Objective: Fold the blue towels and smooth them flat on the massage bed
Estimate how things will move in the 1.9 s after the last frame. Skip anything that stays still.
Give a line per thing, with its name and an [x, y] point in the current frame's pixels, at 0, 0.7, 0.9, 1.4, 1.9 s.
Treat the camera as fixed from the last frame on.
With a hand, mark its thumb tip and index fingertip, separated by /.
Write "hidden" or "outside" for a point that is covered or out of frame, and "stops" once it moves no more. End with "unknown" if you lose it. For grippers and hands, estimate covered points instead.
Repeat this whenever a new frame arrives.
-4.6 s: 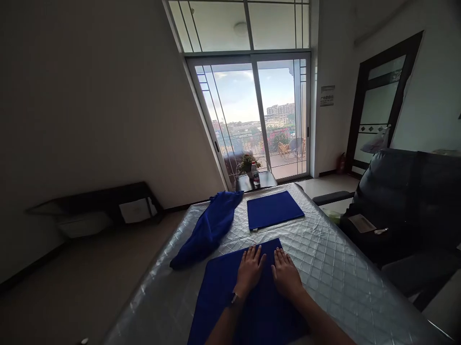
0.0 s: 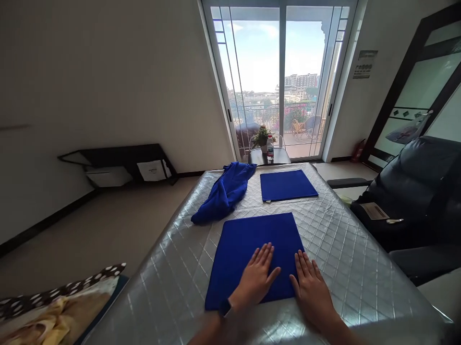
left hand: [277, 271]/[275, 248] [233, 298]/[221, 272] [237, 298]/[227, 268] [281, 266]/[278, 244] [232, 277]/[225, 255]
right hand: [291, 276]/[293, 255] [288, 267]/[290, 250] [282, 258]/[287, 242] [285, 259]/[287, 242] [278, 245]/[283, 231]

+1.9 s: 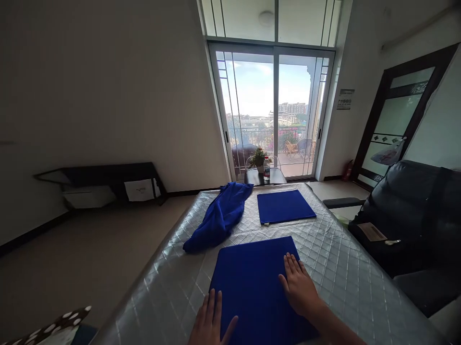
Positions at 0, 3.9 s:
left hand: [229, 318]/[221, 290] [245, 257]/[239, 247]
right hand: [281, 275]/[284, 258] [283, 251]/[284, 238]

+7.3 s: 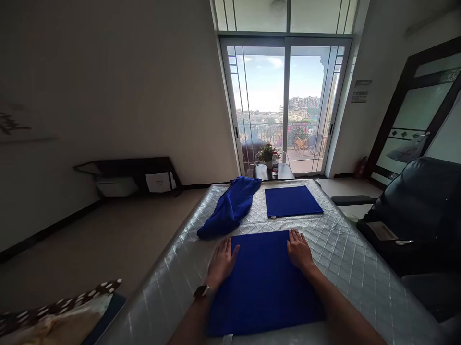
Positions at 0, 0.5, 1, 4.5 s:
blue towel: [264, 280] [264, 280] [264, 280] [320, 270]
left hand: [238, 248]/[229, 239] [289, 256]/[283, 243] [231, 272]/[222, 259] [255, 247]/[263, 246]
right hand: [288, 243]/[289, 232] [290, 253]/[291, 240] [293, 261]/[293, 247] [369, 239]/[364, 243]

